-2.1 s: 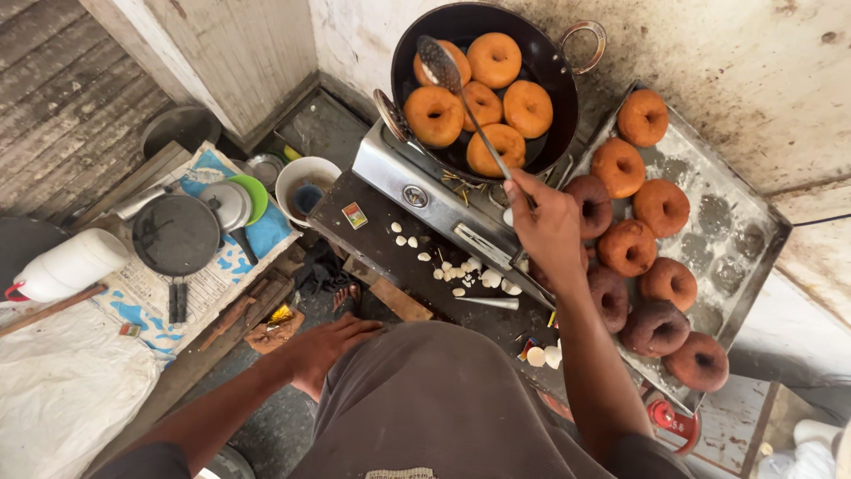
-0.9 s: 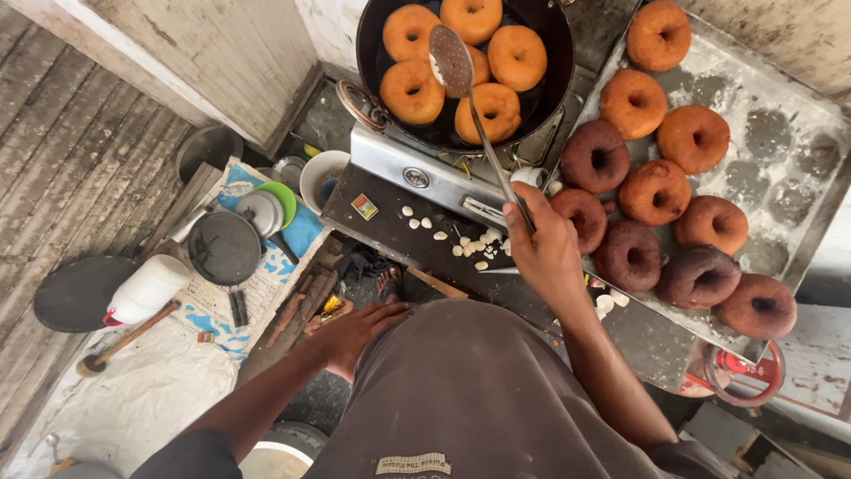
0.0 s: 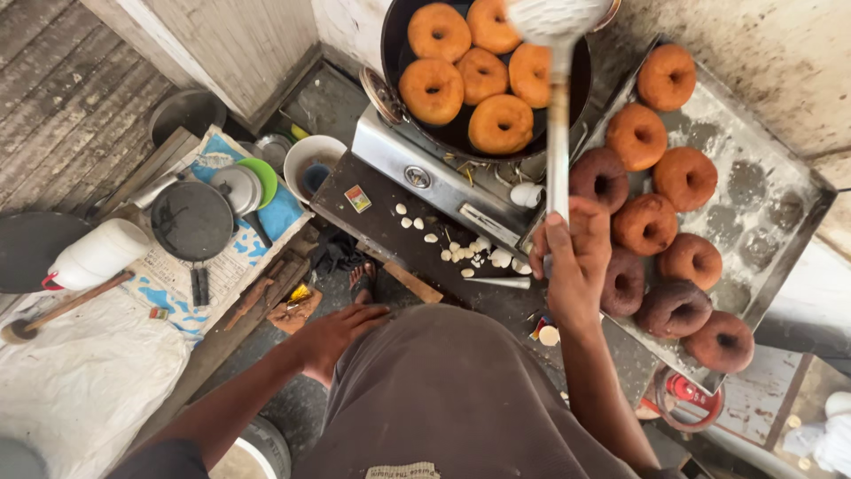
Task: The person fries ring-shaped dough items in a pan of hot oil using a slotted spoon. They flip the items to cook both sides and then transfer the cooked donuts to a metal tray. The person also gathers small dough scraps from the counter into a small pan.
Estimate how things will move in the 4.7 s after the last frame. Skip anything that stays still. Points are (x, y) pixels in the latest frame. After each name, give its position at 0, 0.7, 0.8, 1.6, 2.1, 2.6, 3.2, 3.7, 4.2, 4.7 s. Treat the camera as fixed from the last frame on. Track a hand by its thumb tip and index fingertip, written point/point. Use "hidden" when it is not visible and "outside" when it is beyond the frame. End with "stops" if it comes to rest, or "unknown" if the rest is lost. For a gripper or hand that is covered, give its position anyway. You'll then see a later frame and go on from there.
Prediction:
metal slotted spoon: (558, 113) (536, 156) (530, 154) (542, 155) (531, 159) (554, 158) (564, 166) (558, 163) stops
right hand: (556, 220)/(564, 207) (531, 234)/(530, 241) (522, 240)/(523, 244) (527, 239)/(527, 245) (522, 238)/(521, 246) (536, 241)/(535, 244) (544, 245)/(542, 253) stops

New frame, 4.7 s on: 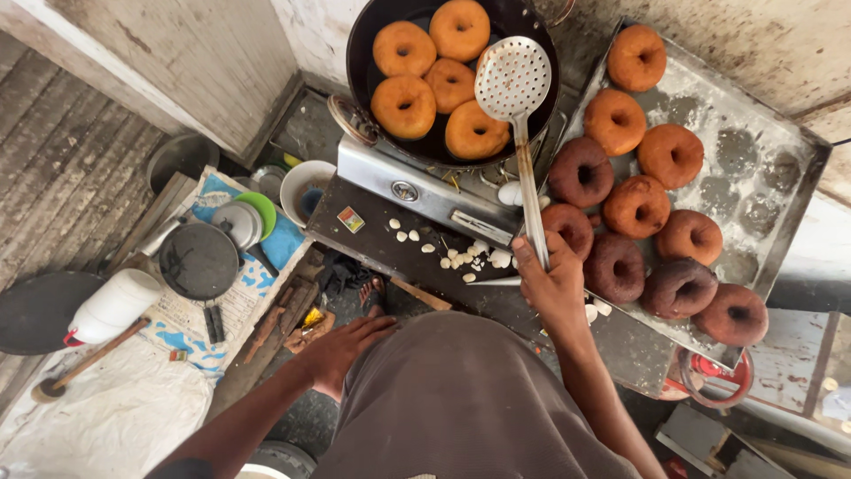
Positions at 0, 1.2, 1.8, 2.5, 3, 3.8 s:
metal slotted spoon: (524, 160) (540, 163) (557, 174) (532, 166) (511, 160) (476, 158)
right hand: (519, 243)/(519, 247) (527, 245)/(530, 255) (539, 249)/(539, 256) (523, 247)/(522, 253) (513, 247)/(513, 251) (488, 248)/(492, 250)

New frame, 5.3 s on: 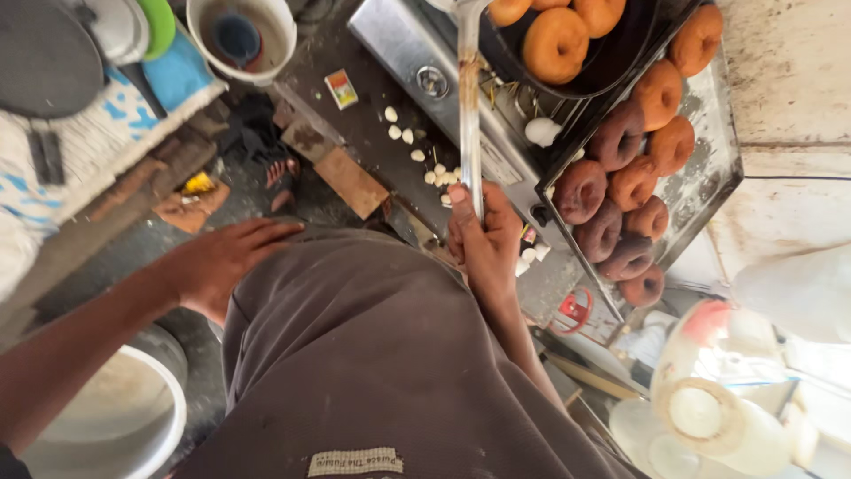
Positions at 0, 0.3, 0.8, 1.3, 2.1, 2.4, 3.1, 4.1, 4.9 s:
metal slotted spoon: (468, 73) (472, 118) (518, 122) (688, 207) (732, 338) (746, 369) (751, 328) (251, 100) (336, 166)
metal cone nozzle: (473, 209) (473, 209) (473, 209) (473, 209) (489, 229) (546, 305) hidden hidden hidden
left hand: (248, 342)/(306, 239) (257, 346)/(319, 242) (255, 331)/(325, 235) (442, 244)/(451, 219) (463, 231)/(457, 221) (513, 306)/(502, 296) (539, 309)/(534, 298) (84, 241)/(65, 243) outside
right hand: (457, 196)/(452, 197) (465, 193)/(459, 190) (499, 192)/(491, 191) (628, 247)/(619, 245) (674, 359)/(662, 352) (698, 382)/(686, 376) (677, 358)/(672, 352) (308, 208)/(307, 208) (353, 194)/(358, 192)

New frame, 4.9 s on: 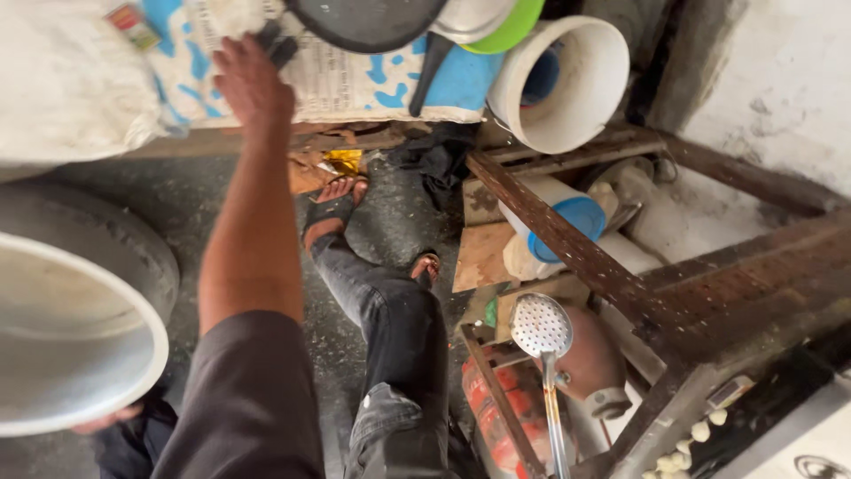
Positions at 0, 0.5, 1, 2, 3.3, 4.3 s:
metal slotted spoon: (549, 386) (555, 430) outside outside outside outside
small black frying pan: (362, 13) (314, 30) (430, 243) (507, 391) (498, 430) (503, 414)
left hand: (265, 92)/(235, 31) (310, 176)/(279, 157) (345, 420)/(322, 373) outside/(452, 464) outside/(470, 469) outside/(473, 451)
right hand: (555, 449)/(555, 440) outside outside outside outside outside

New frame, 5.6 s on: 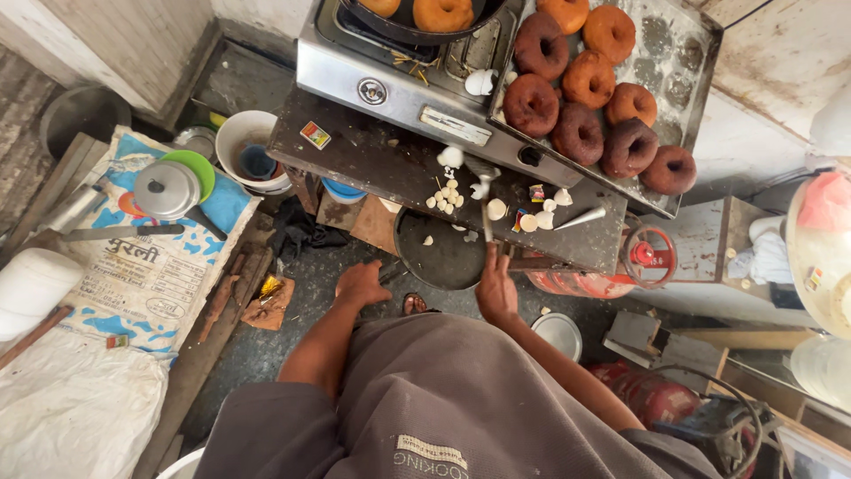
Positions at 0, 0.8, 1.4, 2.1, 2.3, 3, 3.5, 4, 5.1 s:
metal slotted spoon: (485, 217) (469, 260) (469, 247) (487, 214) (504, 202) (547, 234) (545, 231) (492, 248) (481, 140)
small black frying pan: (441, 243) (428, 243) (434, 243) (434, 233) (437, 234) (458, 252) (455, 255) (433, 237) (414, 232)
bunch of small dough scraps: (445, 198) (421, 235) (429, 233) (434, 222) (434, 221) (454, 237) (446, 240) (418, 221) (400, 219)
eggshell half with tan inside: (528, 222) (528, 222) (528, 222) (528, 222) (528, 222) (528, 222) (466, 277) (426, 252) (413, 249)
broken white eggshell: hidden (396, 246) (412, 242) (415, 227) (418, 228) (441, 246) (435, 252) (419, 238) (400, 235)
broken white eggshell: (496, 209) (496, 209) (496, 209) (496, 209) (485, 173) (480, 228) hidden hidden hidden
broken white eggshell: (545, 220) (545, 220) (545, 220) (545, 220) (545, 220) (533, 210) (473, 242) (447, 228) (430, 221)
small pink and yellow matchbox: (537, 192) (537, 192) (537, 192) (537, 192) (537, 192) (537, 192) (517, 182) hidden (366, 235)
left hand: (386, 298)/(379, 263) (368, 299)/(359, 264) (368, 293)/(362, 263) (373, 279)/(364, 261) (376, 283)/(365, 262) (391, 299)/(385, 267) (391, 309)/(385, 275) (381, 298)/(371, 270) (364, 306)/(355, 267)
right hand: (490, 279)/(497, 241) (500, 338)/(494, 297) (499, 315)/(493, 275) (511, 288)/(506, 245) (519, 267)/(520, 226) (552, 297)/(558, 265) (556, 285)/(558, 257) (532, 303)/(525, 278) (508, 226)/(507, 191)

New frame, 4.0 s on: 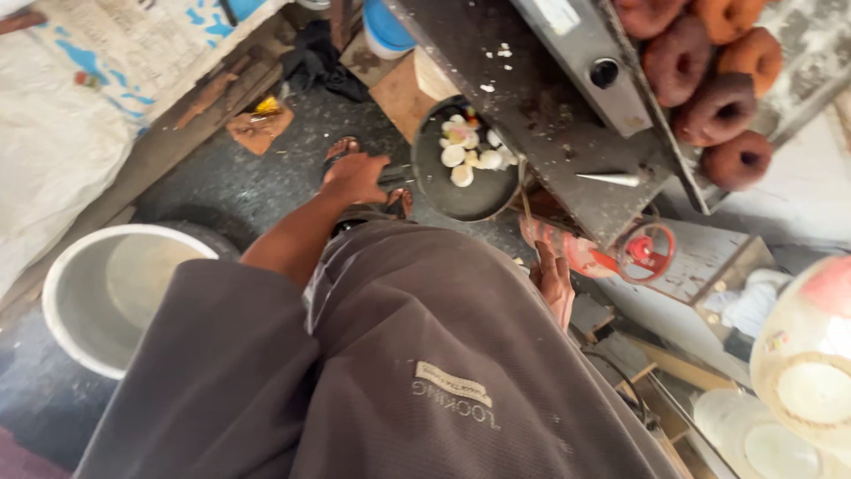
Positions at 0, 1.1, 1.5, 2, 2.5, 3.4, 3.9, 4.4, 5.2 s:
metal slotted spoon: (525, 202) (586, 77) (614, 18) (586, 56) (565, 134) (568, 125) (608, 67) outside (601, 101)
small black frying pan: (467, 161) (451, 146) (454, 138) (459, 144) (470, 140) (473, 148) (467, 142) (469, 138) (471, 133)
bunch of small dough scraps: (460, 136) (443, 124) (445, 117) (454, 132) (464, 122) (466, 134) (461, 130) (463, 124) (468, 120)
white eggshell: outside outside (607, 2) (565, 43) (529, 78) (491, 145) (488, 132) (489, 120) (487, 113)
eggshell half with tan inside: (461, 174) (454, 164) (453, 153) (455, 158) (463, 150) (465, 169) (458, 163) (463, 153) (463, 146)
broken white eggshell: (452, 156) (436, 142) (439, 133) (446, 141) (459, 134) (449, 162) (444, 157) (447, 154) (450, 149)
broken white eggshell: (489, 158) (478, 142) (480, 130) (483, 141) (482, 125) hidden hidden hidden hidden
small pink and yellow matchbox: hidden (403, 125) (404, 117) (414, 121) (427, 113) (427, 123) (420, 116) (419, 112) (424, 108)
left hand: (385, 199)/(386, 164) (367, 199)/(373, 154) (372, 191)/(371, 151) (377, 189)/(380, 151) (387, 183)/(394, 146) (395, 198)/(391, 160) (383, 190)/(386, 154) (385, 189)/(385, 155) (387, 183)/(393, 151)
right hand: (536, 274)/(542, 248) (558, 188)/(580, 150) (580, 129)/(610, 80) (568, 152)/(588, 116) (563, 208)/(572, 182) (569, 195)/(575, 167) (574, 158)/(599, 125) (598, 48)/(631, 21) (586, 187)/(603, 152)

